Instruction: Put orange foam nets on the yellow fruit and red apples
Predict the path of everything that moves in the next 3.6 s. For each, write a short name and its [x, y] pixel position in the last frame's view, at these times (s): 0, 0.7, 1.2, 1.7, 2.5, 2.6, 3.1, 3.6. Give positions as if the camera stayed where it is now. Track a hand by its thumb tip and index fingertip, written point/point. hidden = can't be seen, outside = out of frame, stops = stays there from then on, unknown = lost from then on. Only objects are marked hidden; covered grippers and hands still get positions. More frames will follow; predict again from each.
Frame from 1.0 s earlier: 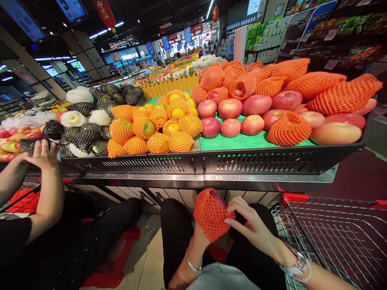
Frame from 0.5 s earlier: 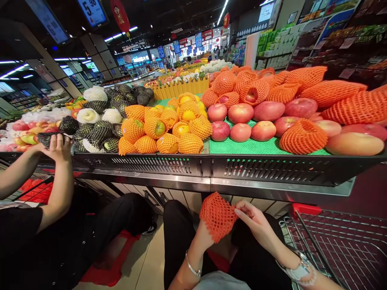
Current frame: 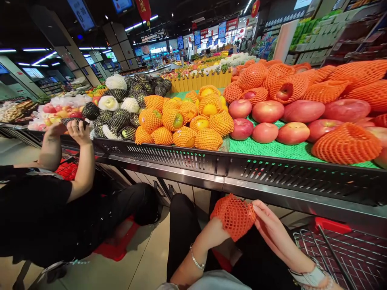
orange foam net: [233, 217] [235, 219] [239, 217] [263, 208] [274, 205] [257, 207] [260, 209] [264, 198]
red apple: [229, 216] [235, 218] [239, 216] [264, 210] [274, 206] [257, 208] [260, 210] [264, 199]
right hand: [253, 208]/[251, 208] [249, 206]/[247, 198] [250, 205]/[251, 194] [275, 213]/[272, 193] [275, 219]/[290, 200] [257, 224]/[272, 206] [275, 223]/[262, 198] [287, 211]/[278, 187]

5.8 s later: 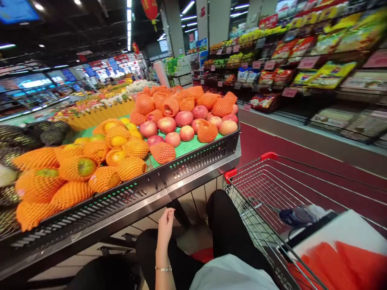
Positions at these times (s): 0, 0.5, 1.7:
orange foam net: hidden [218, 177] [175, 202]
left hand: [174, 209]/[176, 211] [167, 217]/[168, 211] [166, 207]/[155, 208]

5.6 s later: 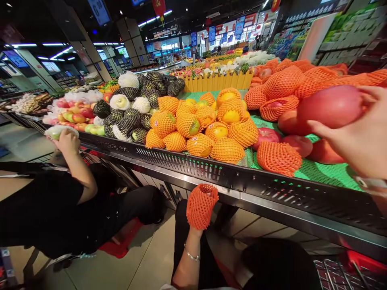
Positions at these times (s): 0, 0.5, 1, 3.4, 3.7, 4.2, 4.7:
red apple: [331, 107] [360, 256] [348, 254] [323, 225] [344, 233] [347, 254] [325, 256]
orange foam net: [201, 206] [223, 228] [265, 271] hidden [347, 230] [342, 247] [328, 247]
right hand: [305, 122]/[357, 91] outside/[349, 215] [359, 271]/[342, 229] [328, 247]/[331, 206] [368, 236]/[332, 208] [350, 246]/[329, 219] [339, 252]/[316, 235]

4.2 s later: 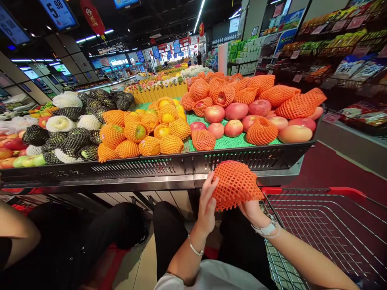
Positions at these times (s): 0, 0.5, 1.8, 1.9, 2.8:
red apple: [235, 185] [229, 192] [217, 191] [223, 194] [231, 193]
orange foam net: [236, 184] [232, 188] [219, 185] [224, 188] [231, 188]
left hand: [214, 197]/[218, 178] [236, 227]/[209, 176] [210, 188]/[202, 171] [220, 197]/[205, 176] [224, 205]/[206, 177]
right hand: [242, 182]/[237, 172] [238, 188]/[231, 184] [234, 179]/[222, 177] [242, 176]/[227, 168] unknown

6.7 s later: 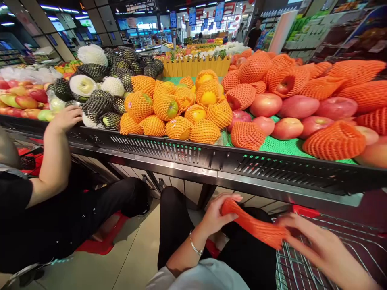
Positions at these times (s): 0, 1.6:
orange foam net: [254, 226] [250, 214]
left hand: [238, 214]/[238, 197] [249, 216]/[250, 209]

